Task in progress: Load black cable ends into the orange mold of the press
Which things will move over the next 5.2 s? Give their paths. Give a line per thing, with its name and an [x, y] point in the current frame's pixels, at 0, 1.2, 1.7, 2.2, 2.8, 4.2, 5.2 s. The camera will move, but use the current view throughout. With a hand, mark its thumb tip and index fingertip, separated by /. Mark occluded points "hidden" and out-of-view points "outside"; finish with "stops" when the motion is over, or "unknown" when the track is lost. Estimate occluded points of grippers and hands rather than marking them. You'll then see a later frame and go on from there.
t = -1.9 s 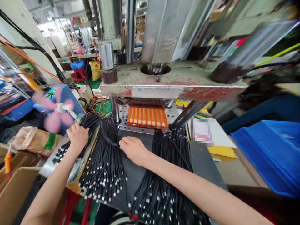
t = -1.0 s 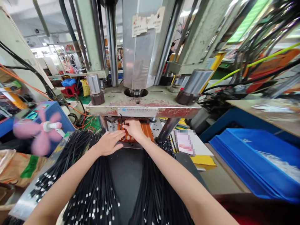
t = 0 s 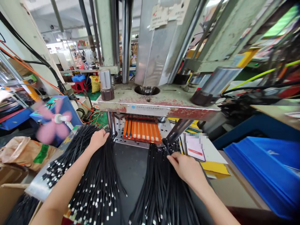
second pair of black cables: hidden [145, 126] [144, 120] [137, 131] [140, 128] stops
third pair of black cables: hidden hidden hidden hidden hidden [155, 126] [146, 132]
left hand: [107, 134]/[104, 136] [151, 116]/[153, 113] [134, 146]/[141, 137] [142, 116]/[141, 115] [119, 137]/[118, 137] [161, 117]/[169, 118] [148, 118]/[147, 116]
right hand: [169, 156]/[173, 162] [136, 132]/[137, 135] [138, 122]/[136, 124] [138, 130]/[136, 125] [170, 159]/[174, 162] [145, 134]/[145, 137] [149, 130]/[145, 127]

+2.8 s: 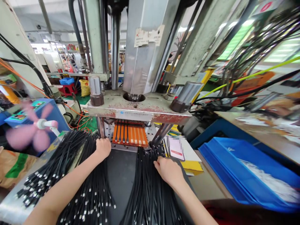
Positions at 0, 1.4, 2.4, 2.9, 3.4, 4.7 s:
third pair of black cables: hidden [143, 131] [135, 136] [136, 130] stops
left hand: [108, 142]/[107, 142] [146, 123]/[153, 123] [136, 123]/[135, 121] [107, 138]/[105, 135] [94, 136]/[90, 139] [149, 131]/[148, 125]
right hand: [156, 161]/[159, 164] [134, 139]/[133, 142] [137, 134]/[133, 131] [157, 155]/[160, 157] [158, 162]/[161, 167] [145, 128]/[145, 132]

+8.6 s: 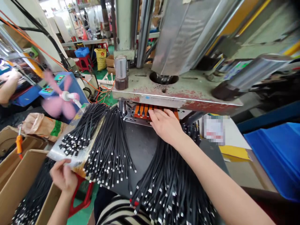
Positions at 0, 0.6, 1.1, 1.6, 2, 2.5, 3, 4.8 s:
fifth pair of black cables: hidden hidden hidden [154, 134] [130, 133] [119, 130] [120, 131] hidden
left hand: [71, 162]/[71, 158] [108, 117]/[107, 119] [120, 119]/[119, 121] [165, 130]/[168, 131] [125, 116]/[125, 117] [110, 114]/[108, 117] [108, 114]/[106, 110] unknown
right hand: [153, 121]/[150, 111] [176, 142]/[179, 146] [162, 147]/[158, 147] [157, 141]/[157, 151] [136, 151]/[142, 159] [144, 116]/[139, 111] [211, 143]/[208, 142] unknown

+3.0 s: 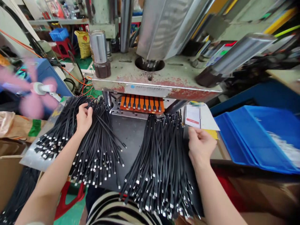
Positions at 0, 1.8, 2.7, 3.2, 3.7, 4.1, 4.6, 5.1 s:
fifth pair of black cables: [105, 127] hidden hidden hidden hidden hidden hidden [112, 131]
bunch of molded black cables: hidden hidden [135, 103] [142, 107] [142, 123] [140, 124] [143, 131] [67, 109]

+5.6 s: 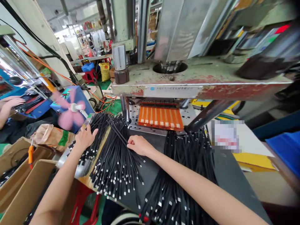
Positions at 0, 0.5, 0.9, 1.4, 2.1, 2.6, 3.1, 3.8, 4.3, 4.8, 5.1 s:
fifth pair of black cables: [120, 133] [129, 124] [145, 111] stops
sixth pair of black cables: hidden hidden hidden hidden hidden [162, 121] [161, 125] [155, 106] [152, 118] [154, 112] [154, 112]
left hand: [98, 130]/[89, 126] [104, 129]/[97, 116] [141, 124]/[145, 123] [147, 123]/[150, 114] [131, 122]/[129, 120] [148, 119]/[147, 123] [174, 104]/[171, 112] [151, 135]/[159, 124] [159, 102]/[158, 102] [115, 123]/[113, 124] [132, 121]/[131, 123]
right hand: [128, 145]/[128, 146] [134, 127]/[136, 130] [144, 104]/[146, 108] [150, 105]/[147, 104] [187, 138]/[194, 144] [173, 138]/[170, 142] [153, 141]/[153, 145] [155, 110]/[152, 108] [155, 114]/[156, 115] [193, 149]/[196, 153] [183, 140]/[182, 141]

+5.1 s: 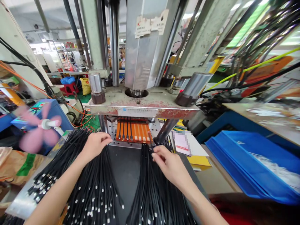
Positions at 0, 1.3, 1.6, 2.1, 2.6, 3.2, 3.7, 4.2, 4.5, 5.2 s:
seventh pair of black cables: [151, 141] [138, 133] [144, 126] [144, 127] [141, 134] [141, 129] [141, 129] [141, 129] [141, 129] hidden
eighth pair of black cables: hidden hidden hidden hidden hidden hidden [136, 150] [142, 150] [155, 144] [157, 129]
left hand: [111, 139]/[109, 141] [159, 106]/[148, 111] [143, 128]/[140, 122] [140, 136]/[142, 130] [143, 120]/[141, 117] [98, 137]/[96, 140] [118, 138]/[117, 139] [124, 151]/[123, 152] [156, 144]/[159, 144] [170, 121]/[166, 117]
right hand: [153, 155]/[152, 155] [136, 137]/[137, 140] [139, 124]/[140, 129] [142, 126]/[138, 124] [139, 133]/[136, 127] [163, 156]/[165, 161] [140, 158]/[139, 164] [147, 159]/[146, 166] [153, 152]/[151, 160] [148, 133]/[147, 134]

